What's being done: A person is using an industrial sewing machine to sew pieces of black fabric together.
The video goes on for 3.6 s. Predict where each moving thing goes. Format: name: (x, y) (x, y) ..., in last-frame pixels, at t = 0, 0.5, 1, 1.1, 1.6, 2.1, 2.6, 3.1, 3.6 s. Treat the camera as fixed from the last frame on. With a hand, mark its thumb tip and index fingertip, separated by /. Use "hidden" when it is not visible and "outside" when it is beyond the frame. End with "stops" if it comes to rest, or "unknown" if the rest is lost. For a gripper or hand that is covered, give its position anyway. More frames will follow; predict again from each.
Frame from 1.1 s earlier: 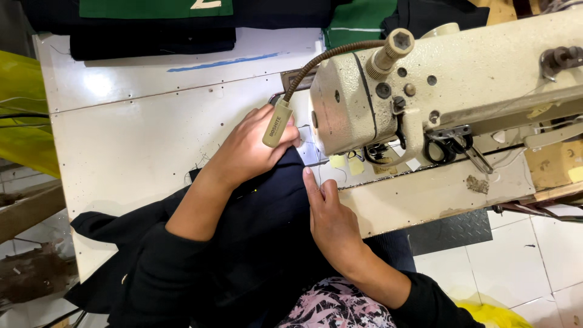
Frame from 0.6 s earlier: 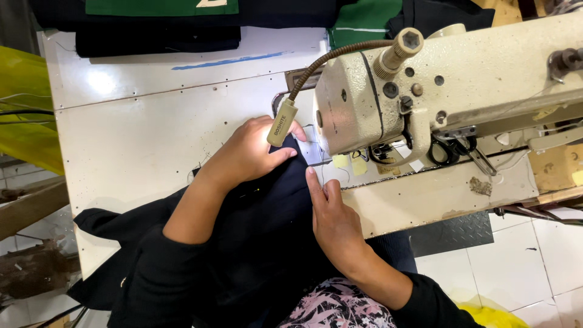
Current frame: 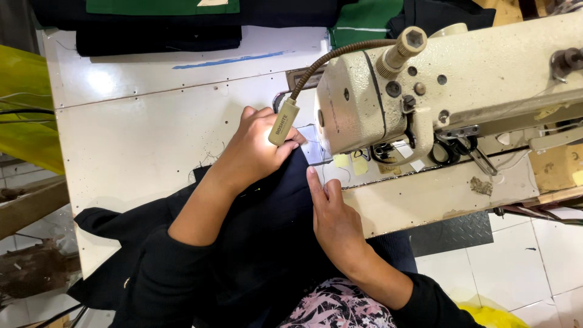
black fabric garment piece: (243, 231) (243, 231) (243, 232) (243, 232) (243, 231) (243, 231) (250, 234) (238, 244) (253, 240)
left hand: (297, 148)/(298, 145) (292, 151)/(291, 152) (293, 148)/(289, 148) (295, 148)/(289, 146) (299, 143)/(289, 141) (297, 145)/(292, 138) (297, 138)/(298, 150) (294, 182)/(303, 155) (330, 199)/(329, 177)
right hand: (318, 201)/(312, 170) (319, 202)/(312, 171) (318, 201)/(312, 170) (318, 202)/(311, 170) (319, 201)/(312, 169) (319, 201)/(312, 170) (322, 203)/(315, 169) (323, 203)/(316, 168) (344, 214)/(338, 184)

